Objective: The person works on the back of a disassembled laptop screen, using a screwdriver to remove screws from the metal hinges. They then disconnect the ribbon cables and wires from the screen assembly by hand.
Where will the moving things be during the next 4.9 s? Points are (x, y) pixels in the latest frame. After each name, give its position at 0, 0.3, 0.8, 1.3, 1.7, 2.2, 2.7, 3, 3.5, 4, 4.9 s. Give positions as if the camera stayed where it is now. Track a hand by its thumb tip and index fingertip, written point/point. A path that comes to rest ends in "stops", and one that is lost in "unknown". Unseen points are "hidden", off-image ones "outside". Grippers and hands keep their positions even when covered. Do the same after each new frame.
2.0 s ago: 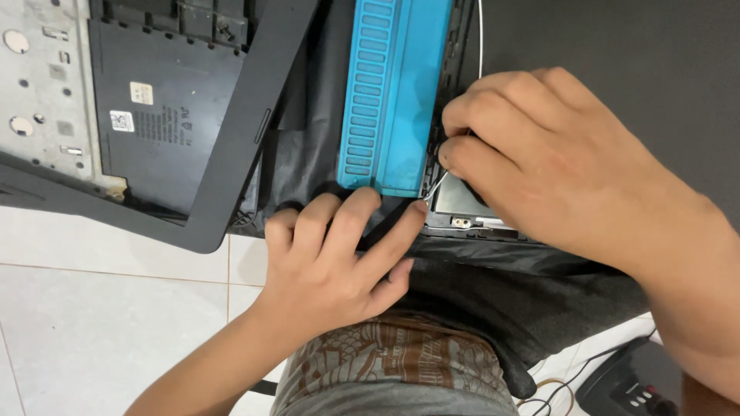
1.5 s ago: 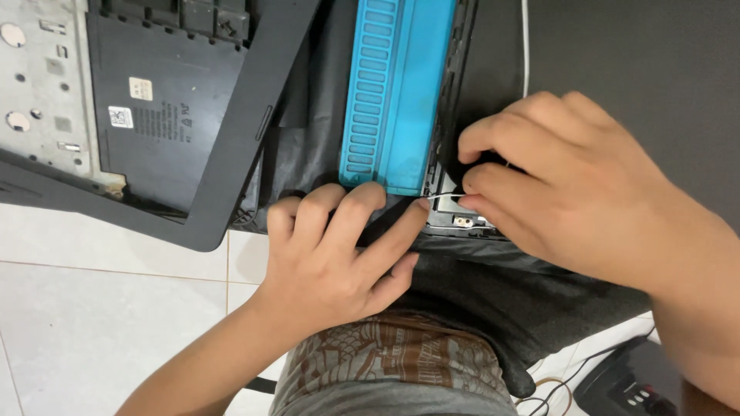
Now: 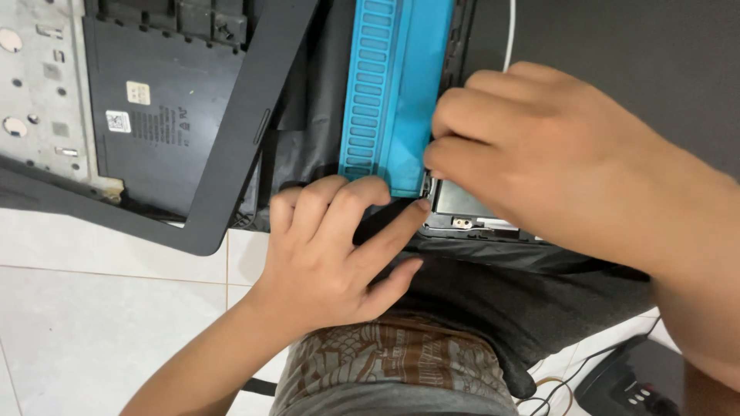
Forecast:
thin white antenna wire: (508, 60) (512, 55) (527, 73) (539, 98) (526, 100) (523, 108) (544, 110) (537, 123) (523, 110) (531, 96) (575, 118)
left hand: (416, 259)/(421, 206) (413, 264)/(418, 208) (395, 260)/(419, 230) (394, 259)/(420, 226) (394, 259)/(419, 225) (394, 261)/(416, 224) (390, 263)/(416, 225) (393, 262)/(418, 227) (395, 257)/(418, 217) (387, 256)/(412, 217) (384, 258)/(416, 218)
right hand: (470, 183)/(454, 165) (455, 177)/(448, 158) (445, 182)/(449, 171) (456, 187)/(461, 182) (434, 218)/(438, 195) (456, 209)/(448, 191) (470, 211)/(462, 196) (455, 210)/(446, 193) (444, 212)/(435, 190) (444, 198)/(448, 187) (481, 203)/(467, 190)

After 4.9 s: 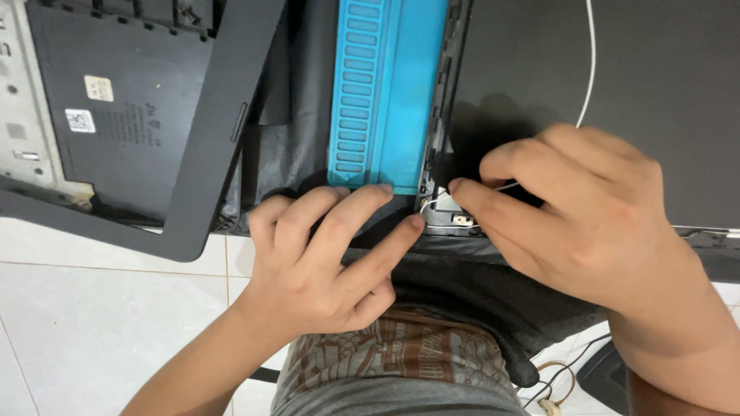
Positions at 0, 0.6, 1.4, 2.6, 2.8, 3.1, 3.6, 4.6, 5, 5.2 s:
thin white antenna wire: (583, 113) (556, 146) (546, 89) (558, 99) (562, 95) (569, 88) (557, 125) (544, 92) (529, 76) (558, 41)
left hand: (380, 258)/(413, 217) (381, 262)/(415, 222) (386, 270)/(423, 233) (381, 251)/(418, 211) (385, 251)/(416, 212) (382, 253)/(411, 209) (378, 251)/(412, 200) (393, 233)/(415, 205) (398, 229)/(418, 206) (389, 245)/(417, 206)
right hand: (481, 202)/(466, 189) (466, 223)/(451, 209) (453, 198)/(447, 188) (456, 193)/(442, 182) (468, 193)/(450, 178) (473, 184)/(453, 169) (457, 211)/(447, 198) (464, 185)/(447, 164) (470, 197)/(449, 163) (454, 165)/(459, 155)

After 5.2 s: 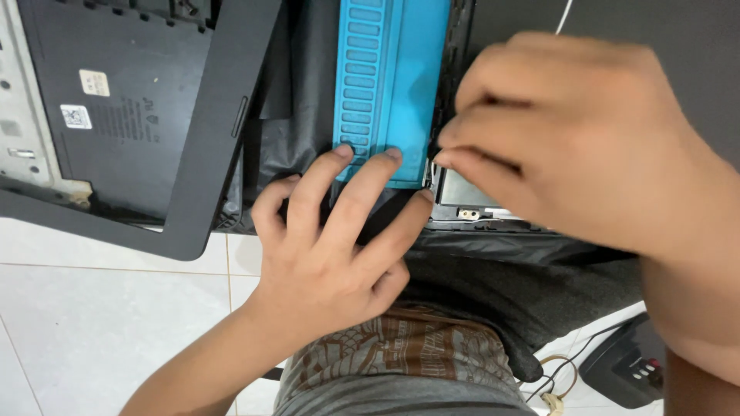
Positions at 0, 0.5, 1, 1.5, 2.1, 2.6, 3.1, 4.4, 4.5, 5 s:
thin white antenna wire: (562, 23) (488, 109) (441, 142) (482, 95) (442, 123) (443, 134) (439, 128) (452, 127) (454, 132) (457, 123)
left hand: (392, 240)/(420, 199) (409, 249)/(425, 178) (411, 244)/(428, 174) (432, 247)/(433, 159) (465, 250)/(427, 154) (463, 252)/(433, 157) (463, 251)/(433, 161) (472, 246)/(440, 159) (472, 248)/(443, 162) (460, 248)/(438, 163)
right hand: (456, 156)/(461, 145) (456, 132)/(474, 114) (451, 142)/(463, 117) (455, 121)/(484, 98) (463, 109)/(473, 93) (467, 126)/(471, 113) (446, 118)/(471, 107) (481, 110)/(509, 104) (479, 118)/(501, 101) (483, 105)/(506, 101)

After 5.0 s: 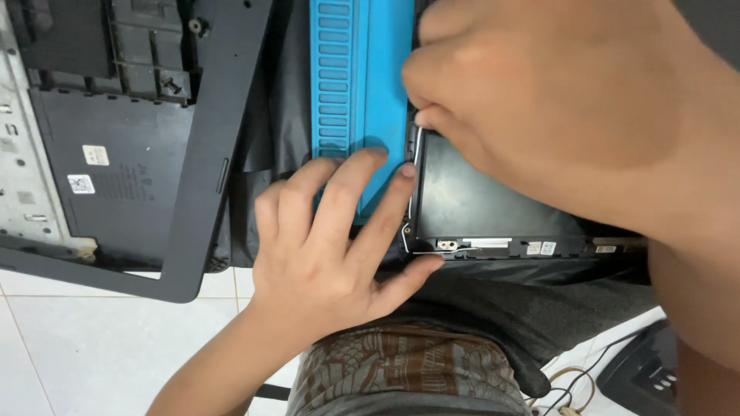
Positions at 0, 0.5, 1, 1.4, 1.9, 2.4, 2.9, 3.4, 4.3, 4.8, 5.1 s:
thin white antenna wire: (419, 134) (417, 130) (413, 101) (412, 105) (442, 45) (456, 34) (480, 44) (422, 78) (426, 52) (435, 32) (465, 5)
left hand: (435, 252)/(405, 173) (436, 246)/(409, 173) (439, 255)/(408, 155) (455, 250)/(406, 148) (456, 239)/(407, 129) (470, 229)/(412, 119) (456, 222)/(412, 117) (460, 225)/(415, 112) (456, 224)/(418, 105) (477, 199)/(418, 71) (475, 194)/(416, 81)
right hand: (440, 116)/(461, 110) (437, 112)/(463, 104) (420, 93)/(430, 57) (431, 95)/(434, 67) (430, 94)/(443, 43) (431, 77)/(449, 39) (454, 78)/(477, 51) (430, 68)/(463, 36) (448, 27)/(475, 2) (460, 37)/(466, 12) (438, 37)/(453, 13)

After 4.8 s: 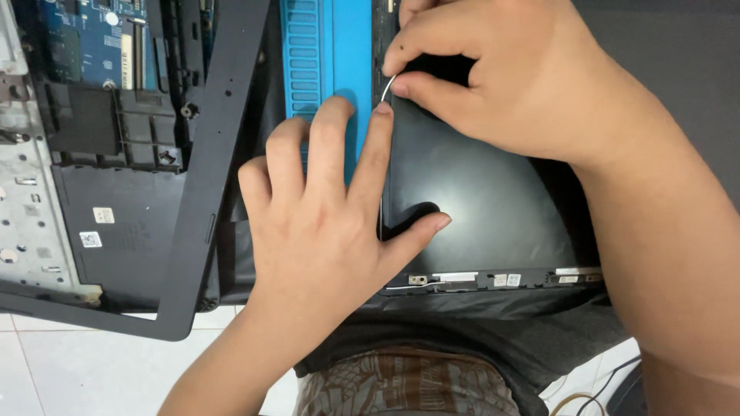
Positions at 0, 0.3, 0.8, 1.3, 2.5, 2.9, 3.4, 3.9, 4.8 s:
thin white antenna wire: (390, 83) (408, 63) (418, 18) (400, 15) outside (389, 25) outside outside outside
left hand: (439, 212)/(378, 111) (438, 208)/(378, 119) (433, 216)/(377, 106) (431, 207)/(379, 94) (439, 210)/(379, 87) (444, 209)/(384, 87) (452, 217)/(369, 90) (436, 177)/(388, 66) (433, 184)/(385, 66)
right hand: (410, 85)/(411, 68) (392, 86)/(400, 69) (396, 69)/(415, 39) (396, 55)/(402, 26) (394, 16)/outside (396, 14)/outside outside outside (392, 10)/outside

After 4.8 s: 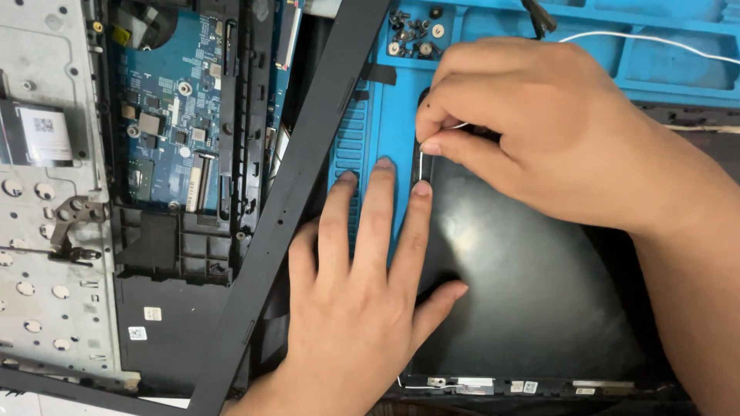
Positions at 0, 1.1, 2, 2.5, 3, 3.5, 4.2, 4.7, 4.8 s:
thin white antenna wire: (456, 127) (466, 119) (471, 109) (470, 114) (455, 124) (456, 123) (431, 126) (431, 120) (430, 127)
left hand: (457, 286)/(418, 188) (479, 277)/(421, 182) (491, 264)/(411, 160) (472, 268)/(415, 180) (470, 264)/(411, 174) (470, 262)/(416, 175) (480, 254)/(408, 165) (475, 250)/(416, 166) (475, 250)/(416, 166)
right hand: (427, 152)/(436, 130) (442, 138)/(452, 130) (450, 126)/(468, 122) (429, 140)/(454, 132) (425, 141)/(451, 132) (440, 135)/(461, 132) (462, 160)/(462, 147) (453, 151)/(475, 148) (466, 141)/(478, 147)

